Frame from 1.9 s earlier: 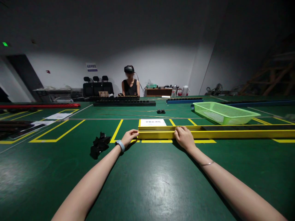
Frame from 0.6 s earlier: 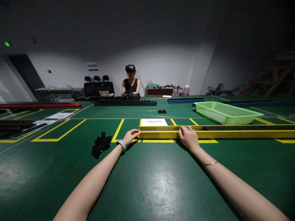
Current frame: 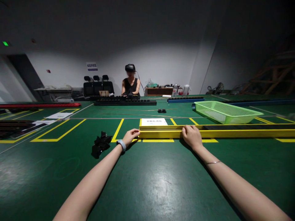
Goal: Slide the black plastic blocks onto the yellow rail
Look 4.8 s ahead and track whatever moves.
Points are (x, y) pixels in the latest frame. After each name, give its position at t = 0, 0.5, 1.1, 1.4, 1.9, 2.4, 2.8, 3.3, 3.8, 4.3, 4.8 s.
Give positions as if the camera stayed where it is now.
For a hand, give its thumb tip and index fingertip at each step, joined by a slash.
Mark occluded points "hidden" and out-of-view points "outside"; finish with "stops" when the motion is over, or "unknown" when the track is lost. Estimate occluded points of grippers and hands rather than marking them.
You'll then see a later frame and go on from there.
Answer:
black plastic block: (190, 127) (198, 127) (200, 127) stops
left hand: (141, 133)/(141, 132) (141, 133)/(141, 132) (141, 133)/(141, 132) (141, 133)/(141, 132) (140, 133)/(141, 132) (140, 132)/(141, 132) (136, 130)/(138, 130) (128, 130)/(129, 130) (130, 131)/(133, 130) (134, 132)/(134, 132) (125, 130)/(126, 128)
right hand: (184, 129)/(184, 131) (194, 128)/(193, 129) (198, 128)/(197, 128) (196, 128)/(195, 128) (183, 132)/(184, 134) (178, 133)/(180, 133) stops

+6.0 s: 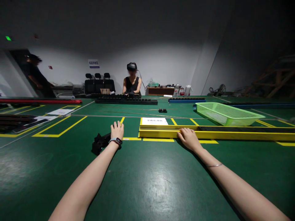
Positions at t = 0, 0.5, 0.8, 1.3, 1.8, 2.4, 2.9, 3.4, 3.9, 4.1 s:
black plastic block: (113, 128) (118, 126) (121, 126) (125, 126) (126, 128) (128, 124) (134, 126) stops
left hand: (122, 128)/(123, 125) (124, 130)/(125, 127) (124, 130)/(124, 126) (130, 130)/(128, 128) (129, 130)/(125, 127) (130, 128)/(127, 122) (134, 129)/(132, 125) (135, 129)/(132, 127) stops

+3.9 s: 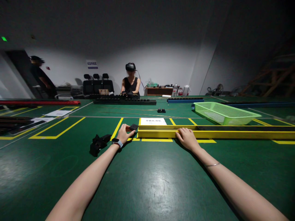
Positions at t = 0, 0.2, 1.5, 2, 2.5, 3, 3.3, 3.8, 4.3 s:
black plastic block: (134, 128) (134, 128) (135, 128) (134, 128) (135, 128) (137, 128) (137, 128) (139, 128) (140, 128)
left hand: (134, 131)/(130, 129) (135, 131)/(131, 129) (134, 131)/(131, 130) (135, 131)/(131, 130) (135, 131)/(131, 131) (135, 132)/(134, 131) (135, 132)/(135, 131) (135, 132)/(136, 132) (137, 134)/(139, 132)
right hand: (177, 133)/(178, 133) (177, 133)/(178, 133) (177, 133)/(178, 133) (177, 133)/(178, 133) (177, 133)/(178, 133) (177, 133)/(178, 133) (177, 133)/(178, 133) (177, 133)/(178, 133) (173, 134)/(172, 130)

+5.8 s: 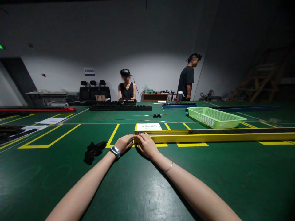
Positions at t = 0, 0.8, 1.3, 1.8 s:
black plastic block: (140, 132) (143, 133) (144, 132) (146, 133)
right hand: (139, 144)/(136, 136) (140, 142)/(139, 134) (141, 142)/(140, 134) (142, 141)/(142, 135)

